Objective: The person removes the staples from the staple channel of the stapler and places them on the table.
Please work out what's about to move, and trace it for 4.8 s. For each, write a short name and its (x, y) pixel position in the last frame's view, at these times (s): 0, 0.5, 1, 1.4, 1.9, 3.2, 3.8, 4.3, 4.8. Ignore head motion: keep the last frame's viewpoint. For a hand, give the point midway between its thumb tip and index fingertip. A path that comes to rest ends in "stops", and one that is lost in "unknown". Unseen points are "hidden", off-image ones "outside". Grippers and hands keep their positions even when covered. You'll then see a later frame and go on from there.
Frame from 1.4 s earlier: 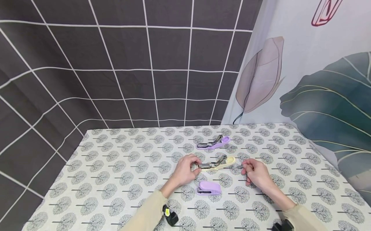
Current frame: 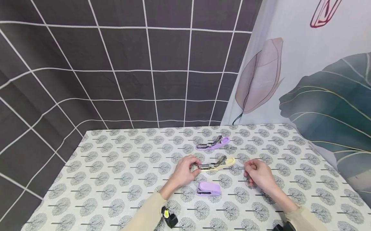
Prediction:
purple stapler: (209, 189) (209, 189) (206, 188) (205, 187) (203, 187) (214, 189) stops
left hand: (204, 169) (199, 169) (204, 194) stops
right hand: (248, 166) (226, 179) (206, 189) (205, 188) (205, 189) (226, 188) (232, 190) (234, 191) (234, 182)

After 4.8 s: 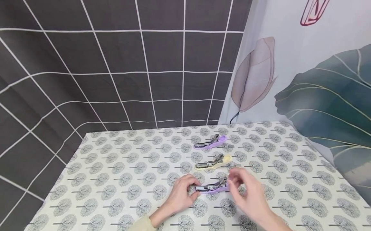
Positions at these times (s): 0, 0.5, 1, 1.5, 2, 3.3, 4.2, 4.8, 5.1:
purple stapler: (215, 187) (220, 182) (221, 182) (221, 181) (221, 181) (223, 182) (223, 181) (208, 188) (208, 189)
silver strip of staples: (201, 188) (201, 188) (200, 187) (199, 188) (199, 188) (200, 187) (203, 185) (206, 185) (208, 184)
right hand: (229, 179) (206, 193) (205, 192) (203, 192) (203, 192) (203, 189) (207, 187) (211, 186) (213, 186)

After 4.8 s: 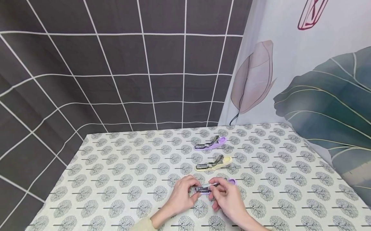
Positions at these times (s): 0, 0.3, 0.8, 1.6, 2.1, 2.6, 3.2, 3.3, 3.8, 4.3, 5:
purple stapler: (209, 189) (209, 189) (212, 188) (215, 188) stops
silver strip of staples: (206, 185) (208, 185) (213, 183) (222, 181) (228, 180) (236, 179) (241, 179) (242, 180) (244, 182) (245, 184) (244, 187)
right hand: (211, 187) (214, 187) (218, 185) (228, 184) (234, 182) (242, 180) (247, 180) (248, 180) (250, 183) (251, 185) (249, 188)

